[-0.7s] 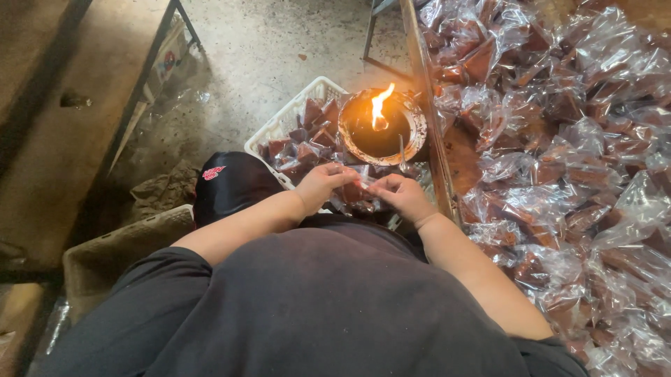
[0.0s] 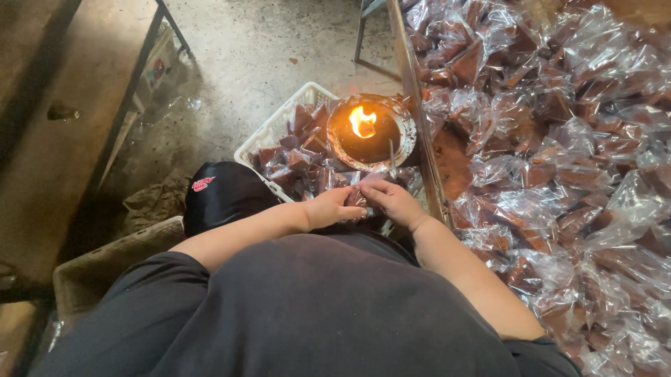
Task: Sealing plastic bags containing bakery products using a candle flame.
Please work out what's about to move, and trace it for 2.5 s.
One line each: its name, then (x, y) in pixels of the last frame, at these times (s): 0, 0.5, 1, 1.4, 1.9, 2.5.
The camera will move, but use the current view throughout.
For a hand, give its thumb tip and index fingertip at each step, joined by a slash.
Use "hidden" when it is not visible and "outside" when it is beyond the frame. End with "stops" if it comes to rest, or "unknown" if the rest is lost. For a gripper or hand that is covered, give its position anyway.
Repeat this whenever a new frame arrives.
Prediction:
clear plastic bag with brown pastry: (362, 197) (355, 181) (371, 192) (352, 201) (353, 193) (353, 193)
left hand: (364, 213)/(357, 205) (363, 174)/(363, 185) (371, 189)/(368, 199) (358, 198)/(356, 184) (317, 173)/(310, 163) (334, 185)/(336, 179)
right hand: (362, 186)/(359, 182) (418, 155)/(416, 151) (378, 171)/(373, 169) (358, 196)/(364, 208) (365, 189)/(367, 194) (490, 169)/(517, 155)

